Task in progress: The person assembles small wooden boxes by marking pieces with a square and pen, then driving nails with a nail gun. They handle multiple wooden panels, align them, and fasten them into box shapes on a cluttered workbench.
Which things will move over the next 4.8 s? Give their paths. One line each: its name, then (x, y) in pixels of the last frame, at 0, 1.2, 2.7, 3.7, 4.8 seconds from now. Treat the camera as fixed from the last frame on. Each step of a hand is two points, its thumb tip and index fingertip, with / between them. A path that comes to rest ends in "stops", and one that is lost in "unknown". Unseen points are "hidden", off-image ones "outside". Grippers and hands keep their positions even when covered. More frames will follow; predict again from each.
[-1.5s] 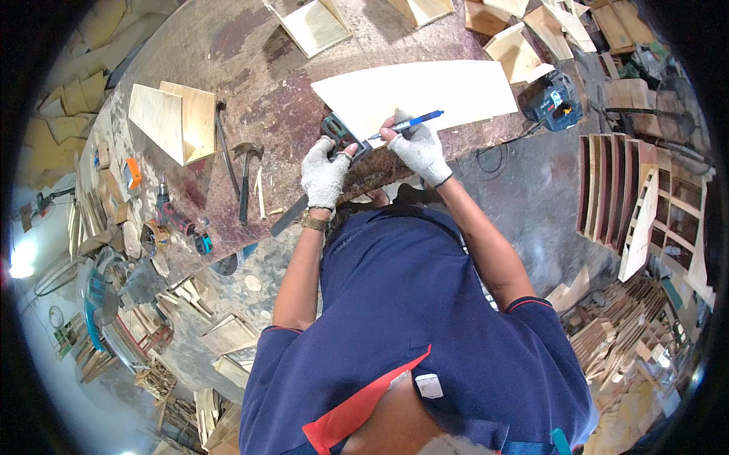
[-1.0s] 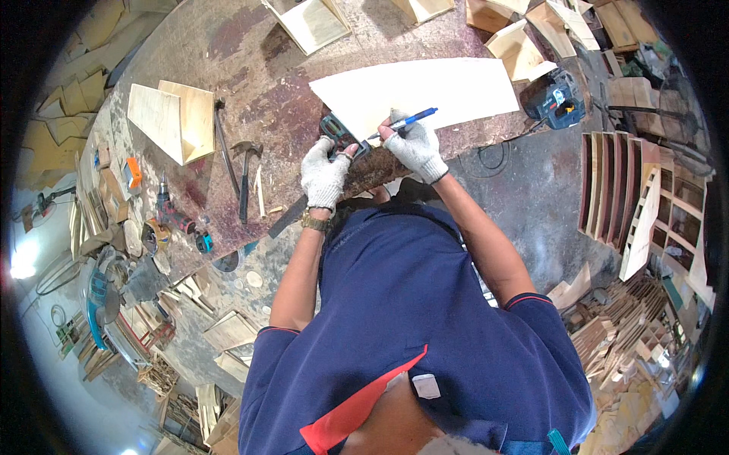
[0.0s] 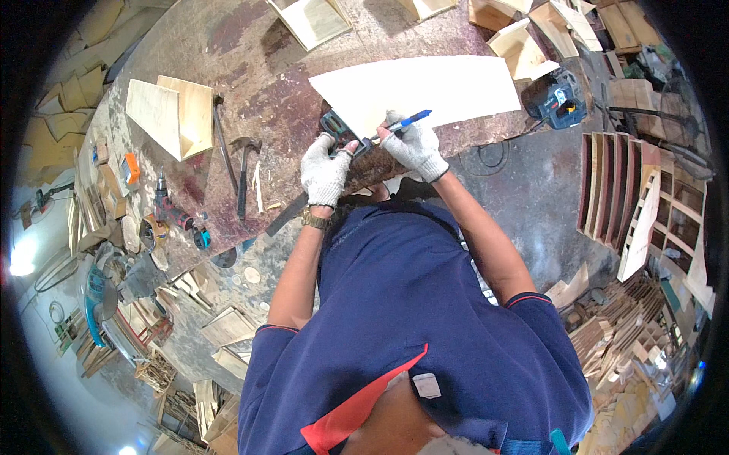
metal combination square: (342, 148) (345, 146) (402, 181) (444, 125) (446, 117)
blue pen: (402, 124) (404, 117) (506, 194) (527, 194) (527, 177)
long tapered plywood box: (419, 89) (419, 89) (419, 89) (420, 95) (325, 144)
left hand: (355, 142)/(335, 153) (356, 142)/(337, 144) (335, 140)/(332, 138) (340, 104)/(343, 104) (387, 113)/(381, 107)
right hand: (376, 133)/(382, 127) (378, 128)/(382, 120) (467, 186)/(476, 178) (511, 156)/(501, 165) (503, 141)/(494, 149)

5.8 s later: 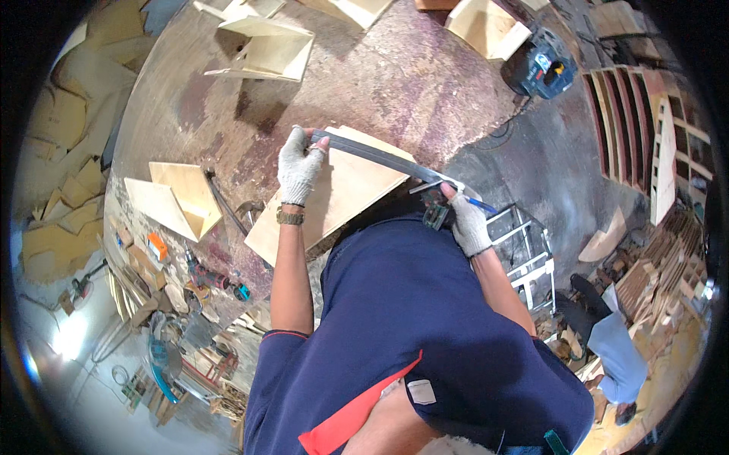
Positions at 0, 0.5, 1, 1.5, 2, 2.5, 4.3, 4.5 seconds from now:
blue pen: (476, 202) (438, 192) (424, 185) stops
left hand: (326, 139)/(318, 136) (320, 138)/(313, 132) (318, 138)/(312, 134) (321, 138)/(312, 134) (323, 137)/(315, 133) (323, 137)/(314, 135) (354, 155)/(330, 147) (365, 157)/(329, 144)
right hand: (443, 183)/(441, 182) (418, 177)/(425, 168) (409, 178)/(410, 161) stops

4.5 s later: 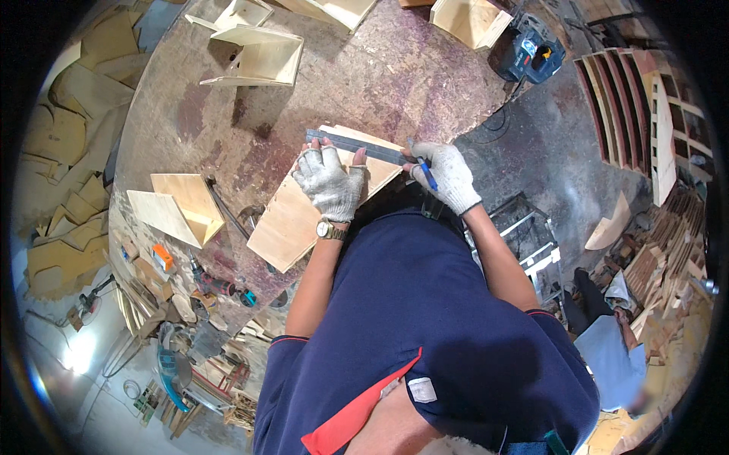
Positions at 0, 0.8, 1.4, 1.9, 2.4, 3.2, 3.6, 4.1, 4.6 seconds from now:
metal combination square: (374, 151) (345, 142) (333, 134) (371, 144) (390, 150) stops
blue pen: (425, 172) (359, 123) (354, 121) (404, 129) (432, 137) (382, 100) (337, 82) (357, 102) (423, 122)
left hand: (359, 150)/(324, 140) (358, 153)/(326, 138) (349, 152)/(328, 136) (367, 144)/(328, 136) (368, 144)/(330, 136) (371, 142)/(335, 132) (374, 145)/(338, 129) (372, 143)/(339, 130) (368, 139)/(334, 130)
right hand: (407, 167)/(407, 155) (341, 128)/(337, 127) (336, 128)/(338, 123) (386, 136)/(390, 134) (414, 144)/(419, 143) (380, 126)/(394, 121) (326, 105)/(339, 101) (336, 115)/(343, 111) (405, 130)/(411, 130)

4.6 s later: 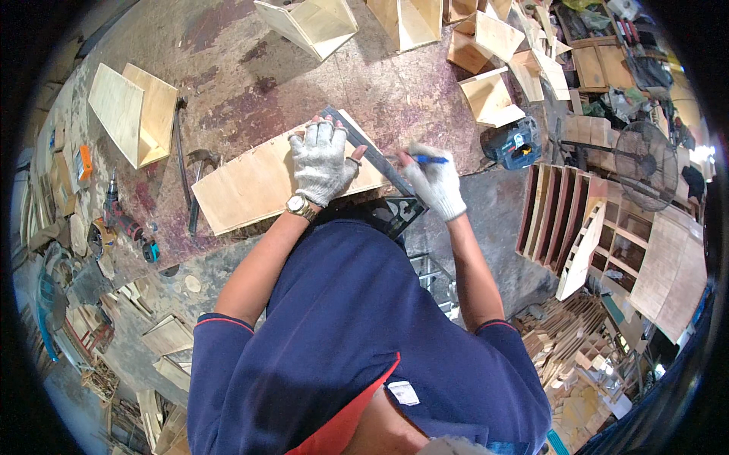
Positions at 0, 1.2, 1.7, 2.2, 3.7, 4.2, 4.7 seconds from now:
metal combination square: (383, 166) (220, 58) (218, 70) stops
blue pen: (419, 158) (471, 217) (394, 193) (356, 200) hidden hidden hidden
long tapered plywood box: (280, 175) (280, 175) (280, 175) (280, 175) (303, 170) (338, 180) (338, 178)
left hand: (361, 148)/(335, 124) (222, 83)/(211, 86) (357, 198)/(364, 172) (287, 192)/(295, 192) (325, 120)/(299, 118) (351, 135)/(327, 148) (325, 138)/(315, 147)
right hand: (401, 157)/(404, 160) (471, 197)/(467, 188) (395, 205)/(393, 194) (356, 202)/(363, 197) (656, 166)/(655, 157) unknown

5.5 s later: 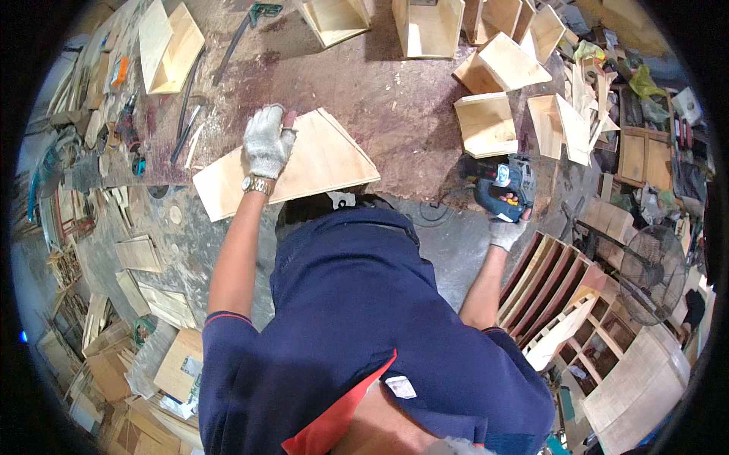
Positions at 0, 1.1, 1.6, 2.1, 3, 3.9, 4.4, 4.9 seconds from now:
blue and black jigsaw: (503, 188) (375, 185) (374, 184) (366, 179) (362, 171) (357, 164) (351, 158) (344, 152)
left hand: (294, 115)/(283, 116) (332, 124)/(307, 131) (331, 124)/(306, 133) (333, 124)/(308, 133) (333, 124)/(309, 131) (334, 125)/(311, 133) (328, 121)/(311, 130) (320, 118)/(311, 130)
right hand: (531, 208)/(518, 196) (421, 243)/(426, 222) (420, 241)/(427, 224) (418, 234)/(424, 219) (414, 226)/(424, 214) (411, 219)/(424, 209) (407, 213)/(416, 200) (402, 209)/(410, 193)

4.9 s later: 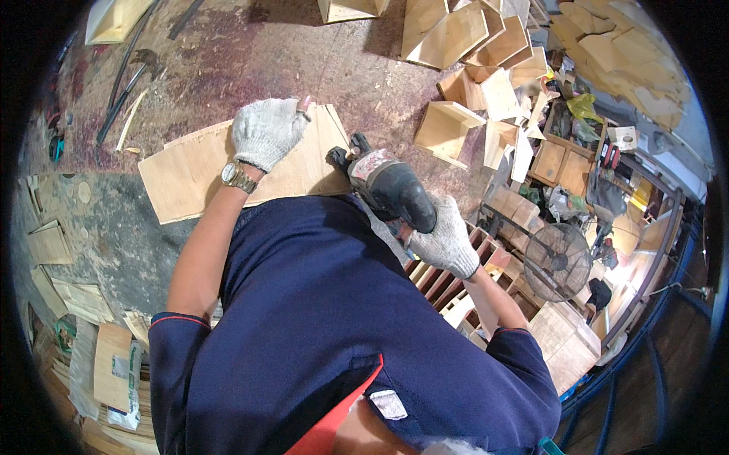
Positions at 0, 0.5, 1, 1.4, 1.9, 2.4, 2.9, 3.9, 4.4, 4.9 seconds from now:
blue and black jigsaw: (388, 188) (386, 185) (384, 180) (383, 177) (381, 171) (379, 168) (378, 162) (378, 152) (377, 146) (376, 142)
left hand: (307, 107)/(288, 117) (298, 122)/(288, 119) (297, 123)/(288, 117) (298, 124)/(289, 120) (299, 124)/(289, 121) stops
right hand: (402, 229)/(404, 211) (401, 226)/(405, 211) (401, 221)/(404, 207) (400, 219)/(402, 204) (396, 213)/(400, 199) (394, 209)/(397, 193) (394, 203)/(394, 187) (395, 191)/(397, 179) (392, 183)/(394, 169) (394, 183)/(393, 169)

